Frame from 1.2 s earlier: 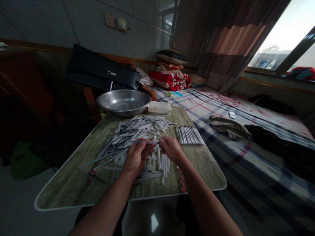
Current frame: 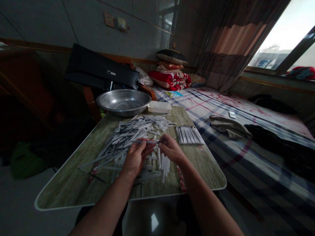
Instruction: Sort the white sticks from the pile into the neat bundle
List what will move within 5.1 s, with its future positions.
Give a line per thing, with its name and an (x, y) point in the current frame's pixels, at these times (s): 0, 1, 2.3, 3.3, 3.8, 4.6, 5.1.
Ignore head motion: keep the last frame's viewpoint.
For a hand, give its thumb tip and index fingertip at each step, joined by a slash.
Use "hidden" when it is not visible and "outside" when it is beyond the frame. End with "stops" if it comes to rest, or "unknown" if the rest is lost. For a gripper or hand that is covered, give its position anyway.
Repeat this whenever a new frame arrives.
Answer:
white pen: (150, 142) (145, 144) (154, 146) (160, 146) (159, 147) (160, 148) (175, 146)
left hand: (147, 141)/(146, 140) (134, 138)/(134, 140) (155, 146)/(157, 143) (159, 150)/(163, 149) (159, 151)/(163, 148) (159, 152)/(163, 150) (157, 150)/(159, 145)
right hand: (157, 144)/(160, 144) (162, 145)/(161, 145) (164, 139)/(162, 132) (167, 139)/(164, 144) (164, 141)/(162, 146) (164, 142)/(163, 147) (184, 147)/(183, 151)

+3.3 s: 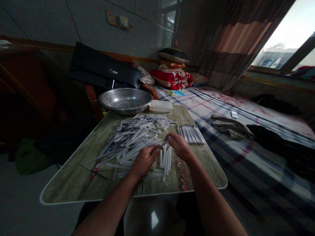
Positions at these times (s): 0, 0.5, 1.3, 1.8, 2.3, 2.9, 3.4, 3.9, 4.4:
white pen: (162, 145) (161, 146) (162, 146) (176, 144) (200, 134) stops
right hand: (168, 137)/(165, 142) (166, 140)/(164, 145) (166, 141)/(164, 146) (185, 146)/(184, 150) (205, 137)/(203, 138) (202, 138)/(203, 139) (202, 139)/(203, 141) (201, 140)/(202, 142) (199, 136)/(201, 139)

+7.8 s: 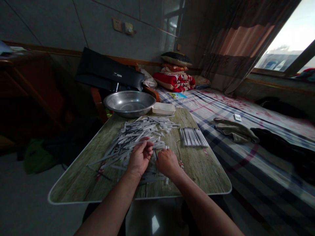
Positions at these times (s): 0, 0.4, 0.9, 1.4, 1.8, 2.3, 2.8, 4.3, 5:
translucent white pen barrel: (147, 142) (147, 142) (151, 143) (153, 143) (154, 143) (144, 140) (144, 143) stops
thin dark pen refill: (156, 156) (163, 155) (174, 138) (171, 140) (171, 142) hidden hidden hidden hidden
left hand: (148, 141)/(148, 139) (146, 140)/(147, 139) (148, 142)/(149, 141) (149, 143)/(150, 141) (152, 143)/(153, 141) (142, 141)/(142, 138) stops
right hand: (159, 160)/(159, 160) (167, 158)/(167, 159) (174, 145)/(173, 138) (169, 139)/(167, 140) (163, 142)/(160, 139) (175, 151)/(175, 152) (171, 161)/(167, 160) (167, 148)/(164, 147) (161, 138)/(160, 141)

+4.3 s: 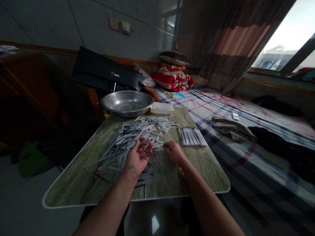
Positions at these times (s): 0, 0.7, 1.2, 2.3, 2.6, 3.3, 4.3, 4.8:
translucent white pen barrel: (144, 144) (143, 144) (143, 145) (149, 143) stops
left hand: (139, 141)/(143, 140) (139, 140)/(142, 140) (140, 141)/(143, 140) (148, 142)/(147, 141) (149, 144)/(149, 141) (151, 144)/(151, 142) stops
right hand: (166, 148)/(162, 147) (159, 138)/(158, 141) (156, 139)/(154, 139) (163, 145)/(162, 140) (164, 144)/(166, 141) (161, 146)/(163, 143) (162, 146)/(163, 146) (162, 144)/(164, 153)

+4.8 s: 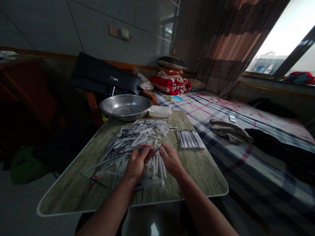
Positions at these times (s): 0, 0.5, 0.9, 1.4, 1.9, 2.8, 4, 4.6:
translucent white pen barrel: (149, 148) (147, 148) (146, 148) (143, 145) (140, 145) (143, 147) (147, 147) (147, 148)
left hand: (150, 148)/(149, 147) (148, 146)/(148, 146) (149, 146)/(148, 146) (138, 142)/(140, 144) (133, 142)/(136, 143) (142, 143)/(141, 143) (150, 147)/(149, 146) (150, 147)/(149, 146)
right hand: (160, 148)/(162, 156) (158, 150)/(158, 154) (159, 149)/(159, 153) (162, 143)/(162, 146) (156, 142)/(153, 141) (155, 142)/(153, 137) (157, 145)/(159, 154) (158, 145)/(158, 153)

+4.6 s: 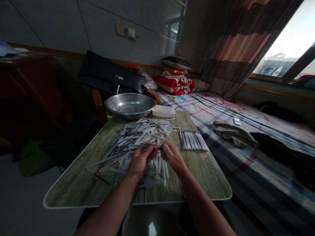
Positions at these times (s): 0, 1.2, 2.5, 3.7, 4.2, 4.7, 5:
translucent white pen barrel: (151, 147) (152, 149) (144, 148) (162, 150) (163, 149) (164, 150) (166, 149)
left hand: (154, 147)/(153, 145) (157, 148)/(155, 148) (145, 142)/(148, 140) (162, 152)/(166, 150) (162, 153)/(166, 152) (163, 155)/(166, 155) (164, 156)/(168, 152)
right hand: (161, 145)/(162, 153) (159, 152)/(160, 152) (168, 147)/(166, 147) (170, 138)/(168, 139) (170, 139)/(166, 141) (168, 139)/(159, 153) (170, 138)/(165, 154)

